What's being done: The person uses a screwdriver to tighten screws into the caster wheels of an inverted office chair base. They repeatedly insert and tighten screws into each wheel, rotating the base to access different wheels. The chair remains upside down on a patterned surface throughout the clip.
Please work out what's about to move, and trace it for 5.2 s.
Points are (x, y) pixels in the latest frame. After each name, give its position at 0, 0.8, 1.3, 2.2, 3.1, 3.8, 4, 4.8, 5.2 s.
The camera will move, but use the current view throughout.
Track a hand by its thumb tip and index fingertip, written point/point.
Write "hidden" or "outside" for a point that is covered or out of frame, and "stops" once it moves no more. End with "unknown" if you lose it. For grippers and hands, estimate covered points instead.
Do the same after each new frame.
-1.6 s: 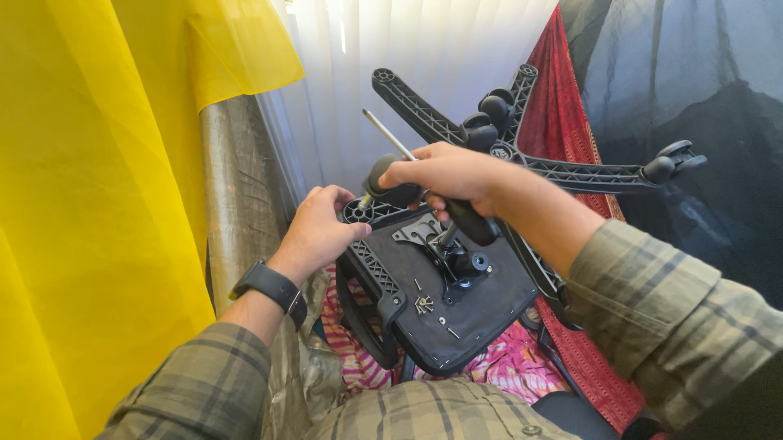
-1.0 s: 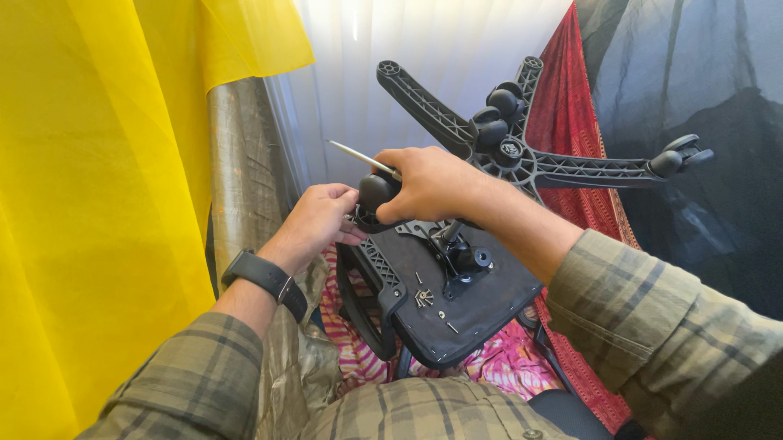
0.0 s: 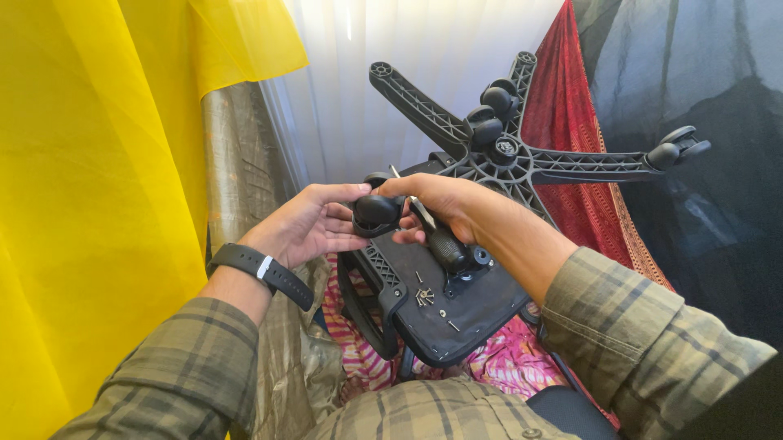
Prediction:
black-handled screwdriver: (431, 225) (420, 254) (422, 254) (432, 252) (438, 258) (438, 210) (403, 240) (430, 203) (462, 196)
black twin caster wheel: (377, 208) (383, 219) (387, 226) (395, 229) (402, 236) (394, 234) (384, 210) (415, 243) (538, 299)
left hand: (363, 187)/(364, 211) (366, 199)/(366, 232) (365, 209)/(375, 240) (379, 211)/(387, 237) (383, 225)/(387, 249) (377, 203)/(379, 239) (343, 190)/(358, 224) (390, 213)/(401, 227) (449, 252)/(457, 267)
right hand: (381, 187)/(391, 212) (391, 199)/(379, 214) (395, 204)/(391, 219) (404, 212)/(398, 230) (403, 223)/(409, 235) (396, 221)/(424, 208) (371, 259)/(390, 278) (408, 218)/(447, 223) (438, 224)/(480, 218)

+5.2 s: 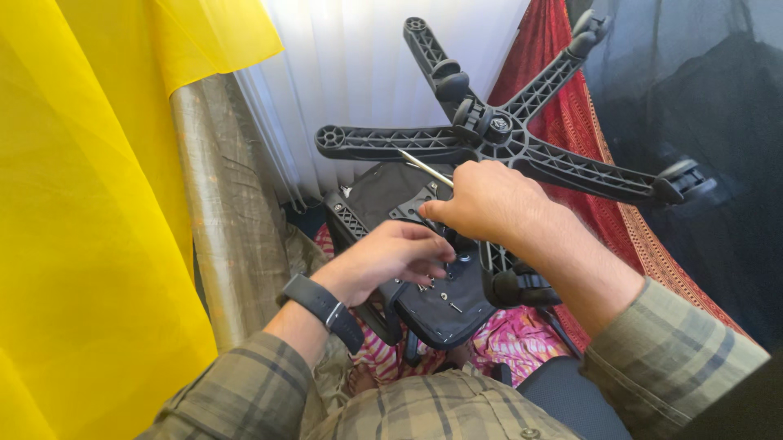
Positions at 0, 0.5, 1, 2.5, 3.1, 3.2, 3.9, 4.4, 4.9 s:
black-handled screwdriver: (450, 183) (474, 117) (461, 132) (394, 175) (359, 190) (352, 188) (323, 178) (335, 185) (344, 187)
black five-legged chair base: (499, 132) (497, 142) (498, 144) (494, 133) (487, 140) (481, 139) (472, 149) (489, 143) (491, 140)
black twin caster wheel: (471, 119) (468, 122) (466, 117) (384, 153) (350, 163) (348, 160) (323, 166) (330, 176) (335, 181)
left hand: (439, 243)/(449, 257) (342, 163)/(322, 145) (338, 171)/(323, 152) (340, 179)/(345, 180) (317, 176)/(332, 181) (312, 185)/(327, 183) (290, 205)/(308, 194) (308, 194)/(330, 200) (301, 166)/(335, 198)
right hand: (426, 214)/(470, 205) (445, 145)/(495, 109) (442, 144)/(485, 116) (381, 173)/(397, 148) (349, 195)/(349, 157) (337, 191)/(339, 157) (300, 195)/(319, 165) (311, 208)/(327, 172) (327, 213)/(338, 176)

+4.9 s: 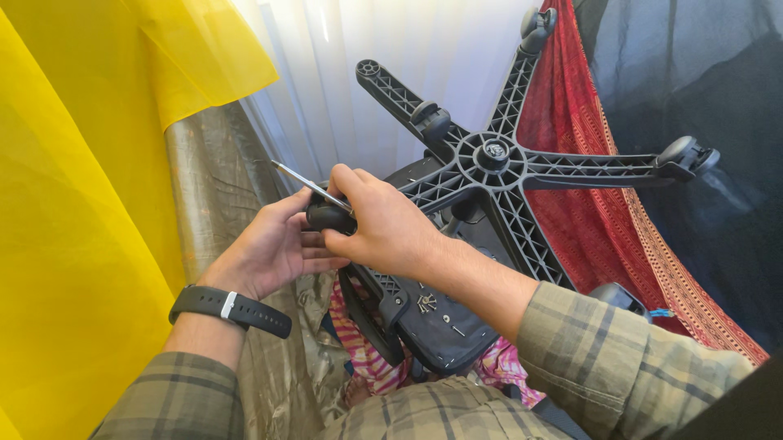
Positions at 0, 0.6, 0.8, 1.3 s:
black-handled screwdriver: (346, 208) (357, 197) (368, 201) (391, 231)
left hand: (305, 186)/(339, 216) (314, 205)/(338, 207) (318, 208)/(343, 209) (316, 214)/(341, 220)
right hand: (330, 233)/(340, 196) (327, 200)/(346, 200) (328, 204)/(361, 189) (333, 202)/(340, 227)

